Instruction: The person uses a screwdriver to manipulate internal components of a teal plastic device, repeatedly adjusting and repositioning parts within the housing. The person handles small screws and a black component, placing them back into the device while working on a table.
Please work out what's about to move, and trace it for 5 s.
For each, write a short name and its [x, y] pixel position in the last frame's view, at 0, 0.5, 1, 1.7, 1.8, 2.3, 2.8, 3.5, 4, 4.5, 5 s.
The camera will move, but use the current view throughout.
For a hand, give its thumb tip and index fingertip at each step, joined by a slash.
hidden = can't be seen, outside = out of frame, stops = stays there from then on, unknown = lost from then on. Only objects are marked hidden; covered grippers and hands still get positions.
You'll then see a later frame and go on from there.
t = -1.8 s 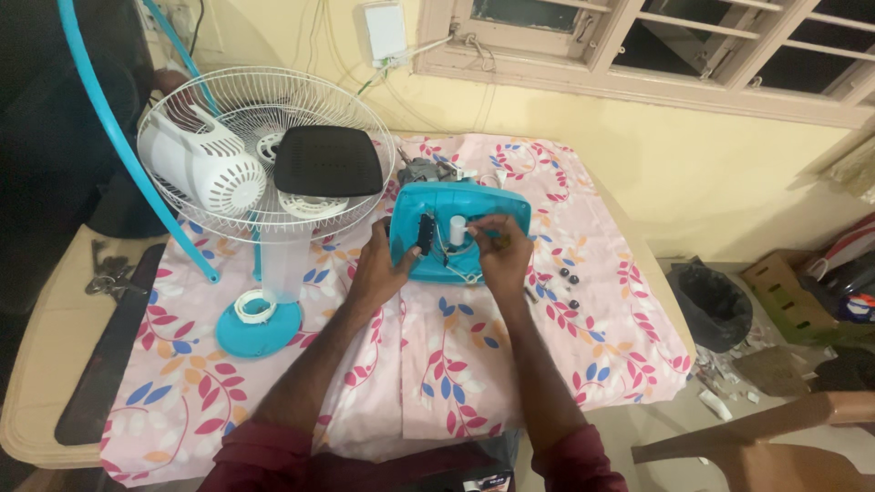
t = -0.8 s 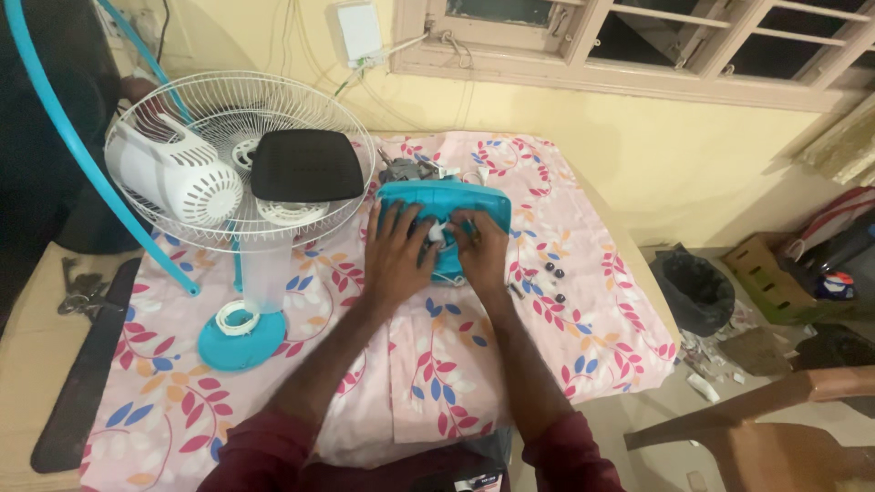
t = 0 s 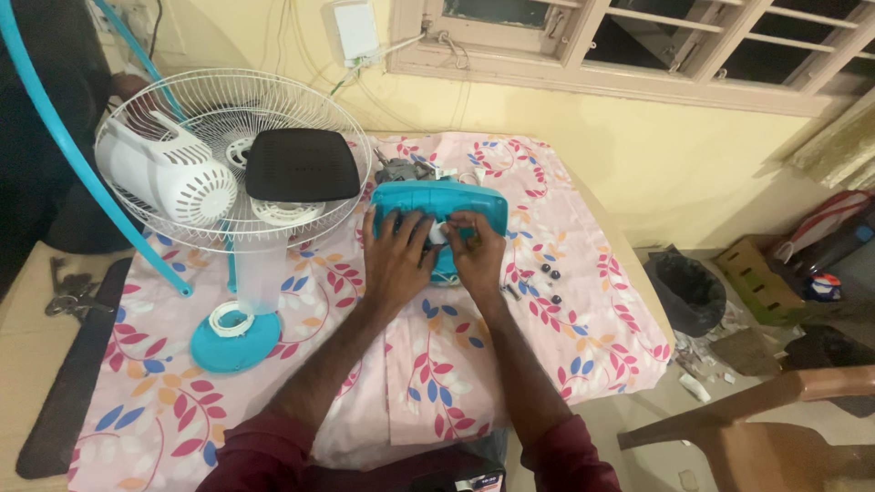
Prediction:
left hand: [436, 248]/[430, 217] [434, 246]/[432, 213] [435, 247]/[432, 215] [442, 255]/[429, 212] [441, 267]/[429, 212] [436, 269]/[425, 212] [429, 262]/[426, 212] [435, 270]/[425, 214] stops
right hand: [446, 226]/[454, 215] [452, 225]/[454, 217] [453, 223]/[455, 215] [452, 225]/[455, 216] [452, 225]/[455, 216] [446, 232]/[450, 225] [444, 236]/[450, 234] [437, 243]/[431, 233] [436, 242]/[453, 219] stops

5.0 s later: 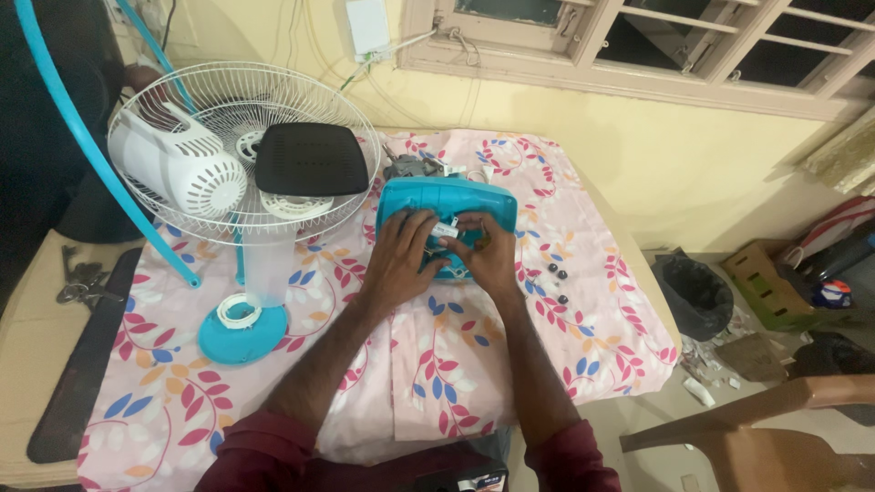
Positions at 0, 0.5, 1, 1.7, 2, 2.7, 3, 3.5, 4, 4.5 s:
left hand: [446, 265]/[435, 218] [445, 264]/[436, 218] [445, 264]/[434, 217] [447, 263]/[435, 217] [447, 263]/[433, 216] [445, 264]/[436, 223] [447, 265]/[436, 216] [445, 260]/[438, 221] [443, 247]/[434, 215] [443, 246]/[443, 214]
right hand: [441, 240]/[460, 217] [442, 241]/[458, 217] [440, 242]/[461, 210] [448, 236]/[459, 210] [452, 234]/[464, 210] [444, 241]/[450, 225] [451, 235]/[455, 221] [455, 224]/[461, 208] stops

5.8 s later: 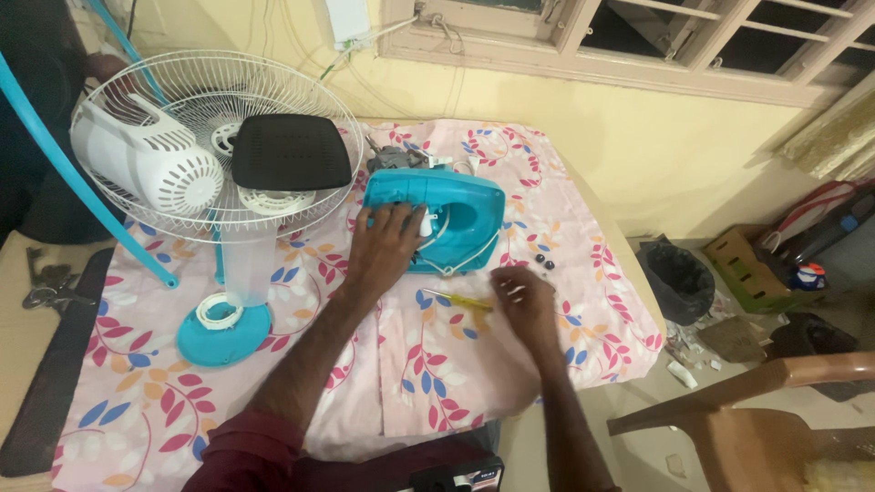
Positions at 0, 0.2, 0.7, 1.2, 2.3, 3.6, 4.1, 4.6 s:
right hand: [495, 283]/[494, 273] [537, 270]/[542, 262] [544, 267]/[548, 261] [544, 271]/[548, 260] [539, 278]/[526, 267] [536, 275]/[534, 268] [503, 232]/[504, 226] [450, 218]/[451, 212]

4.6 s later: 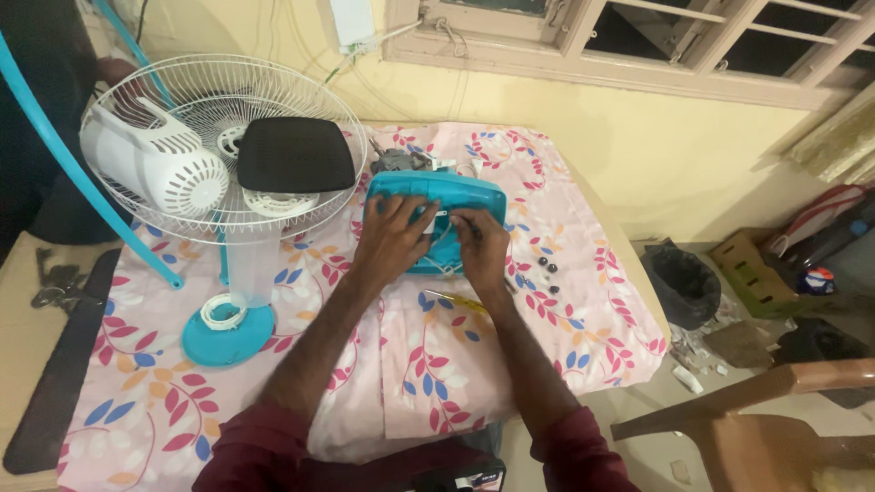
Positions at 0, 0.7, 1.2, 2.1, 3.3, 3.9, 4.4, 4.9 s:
left hand: [428, 238]/[436, 203] [422, 237]/[432, 201] [424, 240]/[432, 203] [423, 240]/[432, 203] [415, 242]/[439, 224] [413, 242]/[435, 226] [412, 243]/[437, 224] [407, 227]/[423, 198]
right hand: [454, 220]/[455, 214] [448, 219]/[449, 212] [444, 218]/[447, 216] [453, 216]/[454, 205] [459, 220]/[461, 212] [447, 241]/[449, 231] [442, 245]/[451, 231] [450, 236]/[451, 226]

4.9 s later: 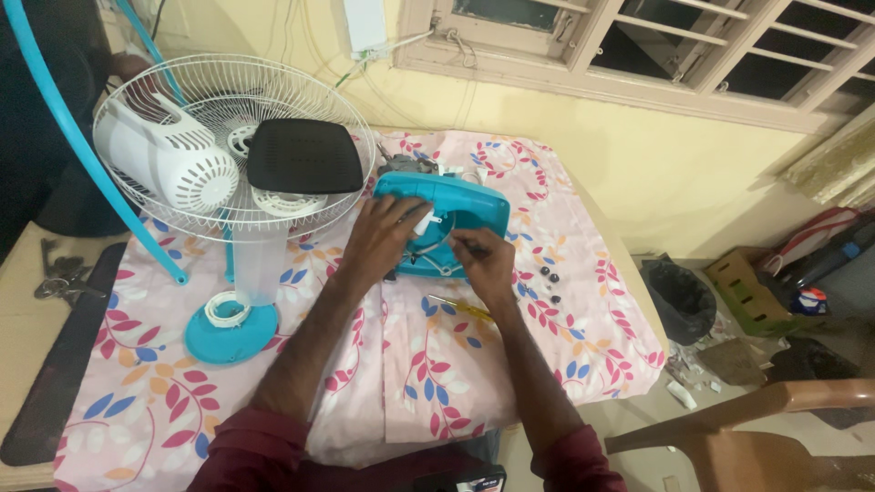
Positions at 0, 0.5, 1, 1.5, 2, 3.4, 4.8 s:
right hand: [453, 243]/[455, 233] [453, 232]/[459, 219] [451, 230]/[462, 215] [451, 231]/[463, 215] [459, 232]/[473, 215] [450, 227]/[455, 223] [451, 226]/[459, 231]

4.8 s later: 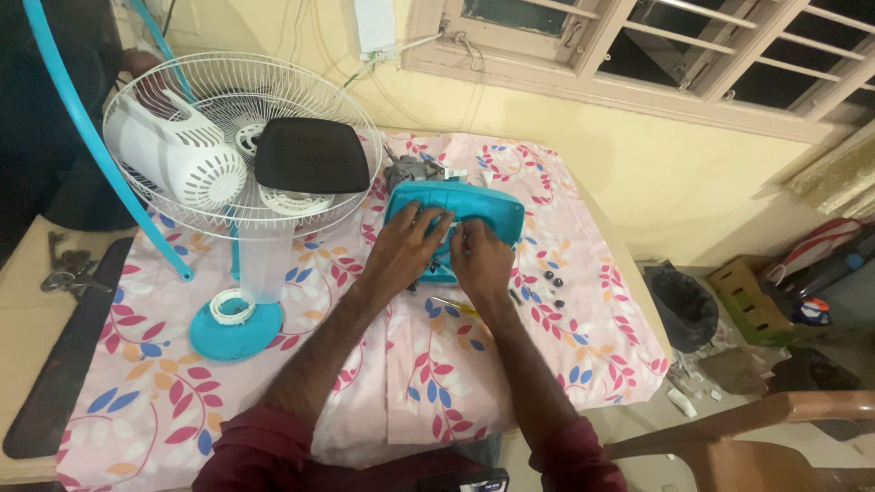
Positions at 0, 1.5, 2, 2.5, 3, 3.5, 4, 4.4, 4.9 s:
yellow-handled screwdriver: [461, 306] [480, 259] [484, 257] [485, 254] [486, 256] [483, 256] [485, 257] [479, 246] [470, 237]
right hand: [458, 228]/[465, 233] [481, 272]/[484, 265] [476, 256]/[483, 243] [478, 253]/[486, 244] [478, 252]/[484, 245] [471, 251]/[481, 250] [474, 246]/[488, 246] [481, 245]/[483, 237] [472, 244]/[475, 241]

